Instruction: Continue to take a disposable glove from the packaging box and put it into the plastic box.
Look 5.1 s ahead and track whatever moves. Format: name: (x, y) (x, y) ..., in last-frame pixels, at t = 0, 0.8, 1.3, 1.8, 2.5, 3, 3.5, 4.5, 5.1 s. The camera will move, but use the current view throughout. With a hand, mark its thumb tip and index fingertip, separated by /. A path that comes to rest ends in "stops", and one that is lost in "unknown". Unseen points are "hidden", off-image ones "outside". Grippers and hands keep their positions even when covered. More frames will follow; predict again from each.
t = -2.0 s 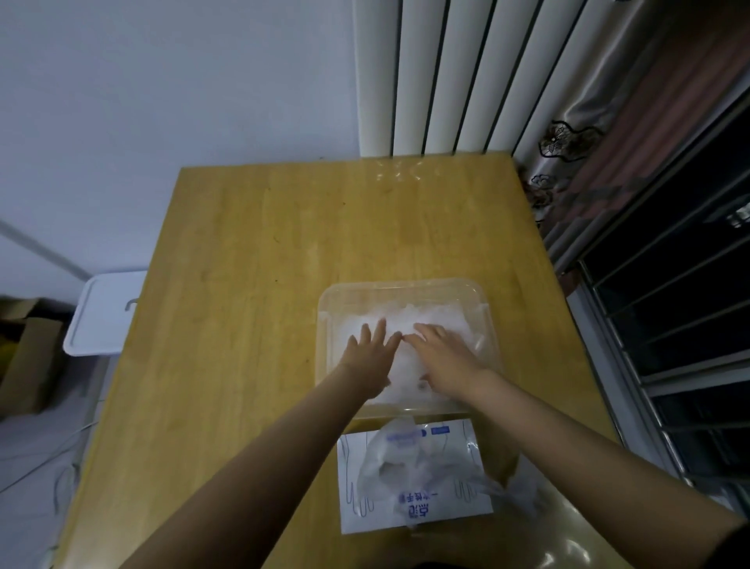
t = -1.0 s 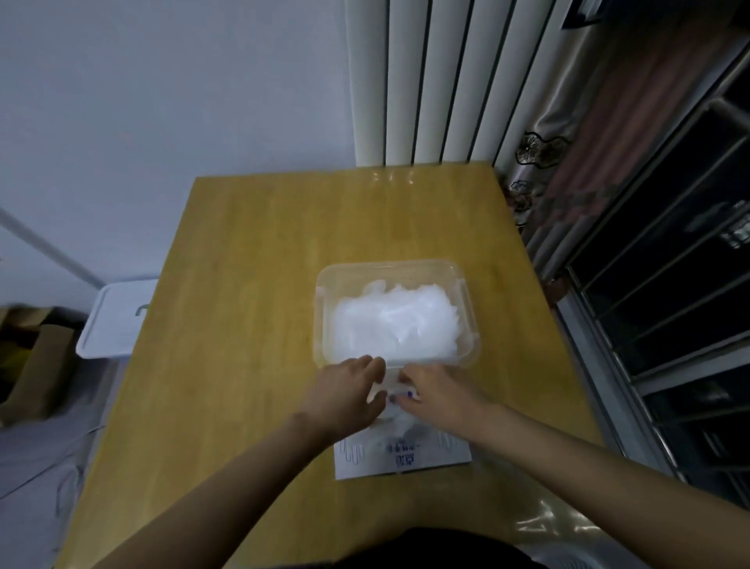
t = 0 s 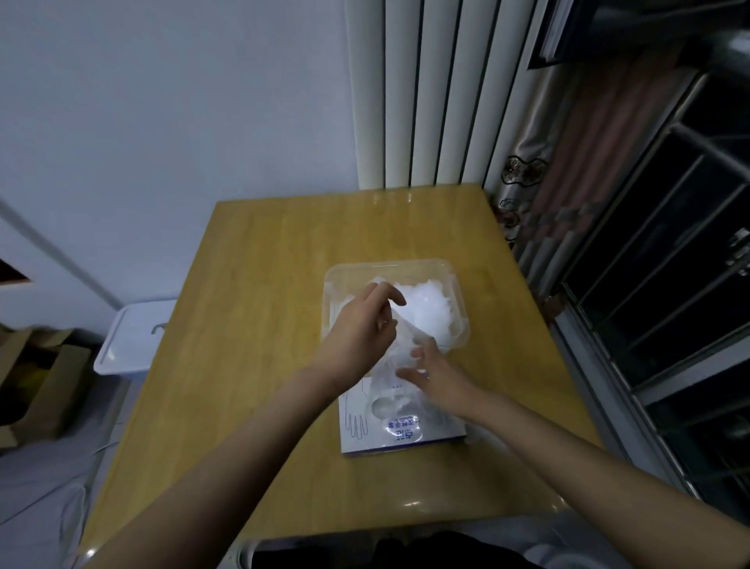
clear disposable glove: (396, 358) (370, 329) (383, 319) (392, 309) (403, 290) (397, 283) (394, 199) (391, 319) (391, 302)
left hand: (386, 322)/(403, 305) (354, 281)/(362, 246) (365, 254)/(369, 220) (362, 243)/(368, 211) (370, 282)/(364, 288) (391, 257)/(386, 256) (379, 207)/(373, 206) (369, 346)/(377, 309) (372, 309)/(386, 294)
right hand: (393, 367)/(408, 340) (395, 281)/(404, 273) (372, 271)/(362, 304) (391, 273)/(376, 307) (432, 235)/(440, 254) (388, 281)/(399, 266) (416, 209)/(415, 209) (412, 342)/(395, 314) (384, 300)/(386, 293)

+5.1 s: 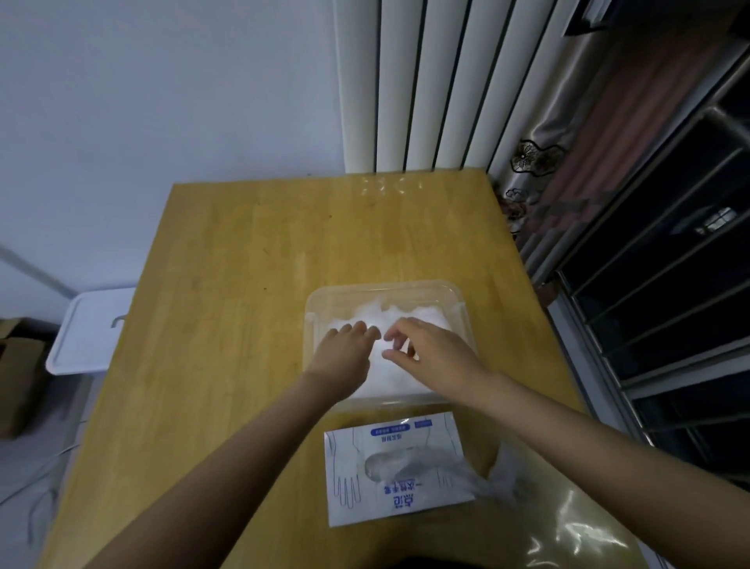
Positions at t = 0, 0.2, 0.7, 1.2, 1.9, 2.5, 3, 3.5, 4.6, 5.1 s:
white and blue glove packaging box: (396, 468) (396, 468) (396, 468) (396, 468) (407, 482) (403, 469) stops
clear disposable glove: hidden hidden (408, 465) (411, 478) (412, 485) (421, 402) (395, 368) (400, 343) (383, 332) (387, 349)
left hand: (364, 347)/(380, 325) (375, 388)/(399, 375) (394, 458)/(388, 453) (380, 438)/(379, 458) (405, 494)/(389, 434) (406, 438)/(388, 399) (336, 322)/(332, 313) (367, 340)/(333, 328) (338, 324)/(341, 290) (379, 348)/(379, 315)
right hand: (381, 351)/(383, 336) (389, 435)/(394, 421) (421, 446)/(419, 449) (428, 439)/(426, 439) (411, 445)/(408, 463) (467, 329)/(454, 338) (458, 288)/(443, 300) (431, 316)/(431, 325) (425, 328)/(424, 329) (402, 333)/(384, 319)

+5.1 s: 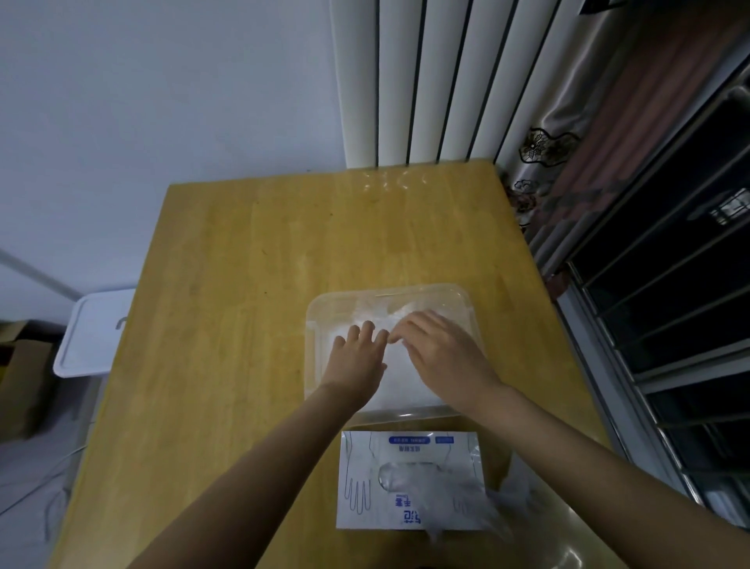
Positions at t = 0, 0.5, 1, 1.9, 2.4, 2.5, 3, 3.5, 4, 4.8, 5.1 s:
clear disposable glove: hidden hidden (449, 509) (442, 510) (461, 464) (455, 448) (399, 412) (389, 369) (397, 344) (382, 352) (386, 362)
left hand: (384, 355)/(384, 320) (348, 383)/(367, 343) (378, 413)/(399, 405) (407, 496)/(402, 443) (412, 441)/(401, 406) (404, 423)/(405, 408) (355, 338)/(355, 359) (377, 339)/(329, 290) (348, 317)/(346, 332) (320, 375)/(340, 334) (360, 385)/(369, 335)
right hand: (408, 342)/(388, 329) (428, 365)/(404, 343) (404, 456)/(407, 437) (468, 407)/(471, 438) (486, 357)/(475, 379) (489, 347)/(473, 364) (473, 360)/(456, 342) (412, 336)/(404, 329) (441, 292)/(446, 312) (395, 352)/(379, 323) (399, 363)/(387, 331)

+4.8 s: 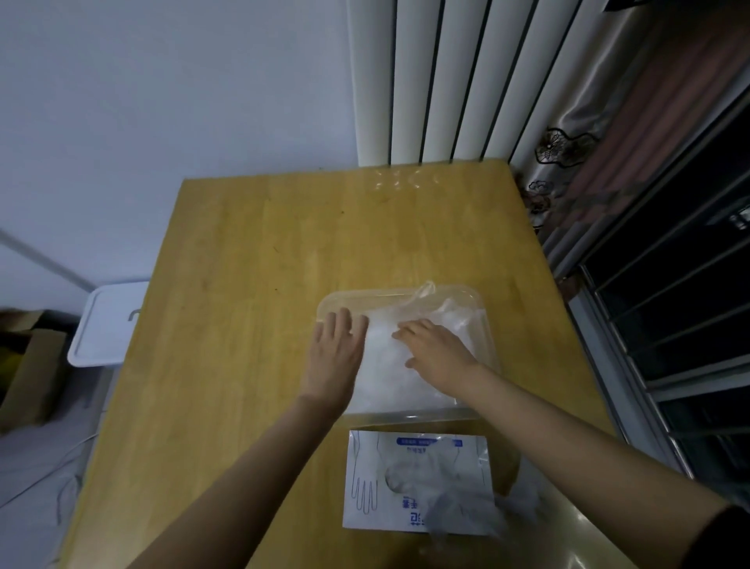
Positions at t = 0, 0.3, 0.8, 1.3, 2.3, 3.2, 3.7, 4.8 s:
clear disposable glove: hidden hidden hidden (449, 508) (427, 491) (437, 499) (467, 467) (409, 398)
left hand: (329, 374)/(351, 333) (368, 384)/(379, 335) (370, 351)/(380, 324) (405, 478)/(409, 437) (398, 509)/(399, 432) (399, 507)/(398, 429) (394, 512)/(392, 438) (366, 404)/(368, 404)
right hand: (405, 353)/(389, 323) (408, 363)/(397, 331) (408, 337)/(405, 320) (420, 464)/(429, 438) (433, 460)/(433, 467) (453, 445)/(450, 459) (500, 361)/(508, 404) (475, 349)/(460, 361)

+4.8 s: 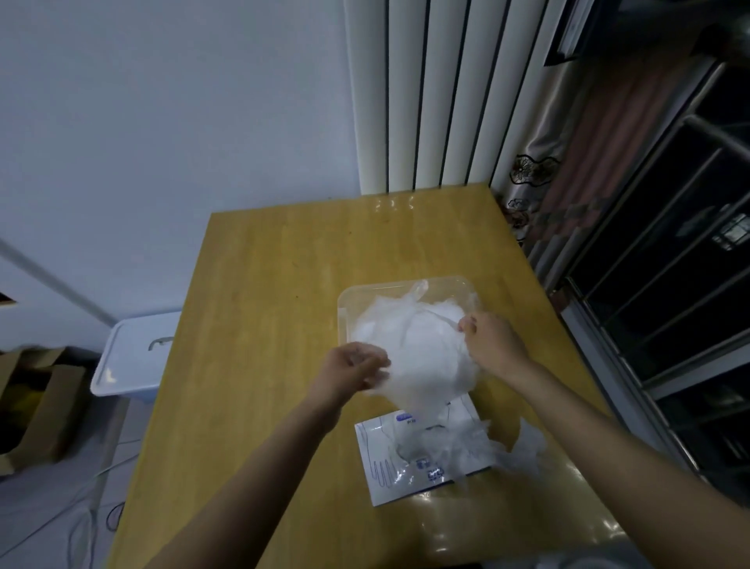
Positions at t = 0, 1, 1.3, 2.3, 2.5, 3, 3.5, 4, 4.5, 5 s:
clear disposable glove: (420, 355) (400, 320) (405, 329) (408, 347) (409, 348) (413, 339) (413, 339) hidden hidden hidden
clear disposable glove: hidden hidden hidden hidden hidden hidden (425, 440) (428, 420) (422, 335) (420, 350)
left hand: (385, 358)/(387, 359) (353, 294)/(355, 304) (360, 303)/(359, 307) (380, 367)/(395, 326) (375, 368)/(396, 327) (388, 328)/(403, 313) (412, 455)/(419, 405) (414, 454)/(415, 396) (417, 369)/(398, 343) (404, 321)/(403, 333)
right hand: (470, 317)/(459, 330) (441, 321)/(446, 338) (452, 322)/(455, 342) (425, 347)/(411, 317) (431, 339)/(412, 317) (422, 312)/(414, 304) (428, 415)/(422, 402) (445, 378)/(438, 381) (446, 291)/(457, 303) (454, 307)/(449, 298)

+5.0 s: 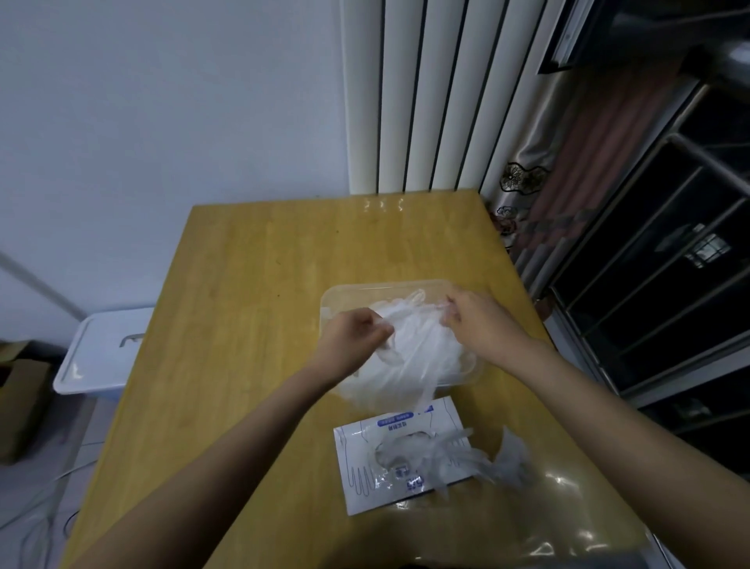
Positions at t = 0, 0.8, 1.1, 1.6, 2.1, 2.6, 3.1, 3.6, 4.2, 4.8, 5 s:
white and blue glove packaging box: (403, 455) (403, 455) (403, 455) (403, 455) (403, 455) (403, 455) (403, 455) (383, 425) stops
clear plastic box: (398, 336) (398, 336) (398, 336) (398, 336) (398, 336) (368, 326) stops
clear disposable glove: (404, 355) (398, 324) (391, 332) (391, 332) (391, 347) (368, 336) stops
clear disposable glove: hidden hidden hidden hidden hidden hidden hidden (384, 420) (413, 430) (409, 432) (394, 401)
left hand: (389, 324)/(387, 337) (353, 307)/(353, 313) (354, 325)/(347, 322) (349, 331)/(355, 308) (362, 369)/(382, 332) (332, 352)/(342, 328) (379, 395)/(388, 390) (368, 433)/(375, 389) (365, 447)/(373, 390) (368, 448)/(372, 398) (361, 420)/(367, 395)
right hand: (441, 311)/(436, 303) (439, 299)/(427, 318) (419, 297)/(427, 308) (421, 300)/(425, 277) (423, 350)/(399, 318) (390, 326)/(378, 307) (398, 451)/(399, 409) (384, 406)/(385, 398) (413, 397)/(412, 406) (385, 402)/(379, 389) (389, 428)/(390, 422)

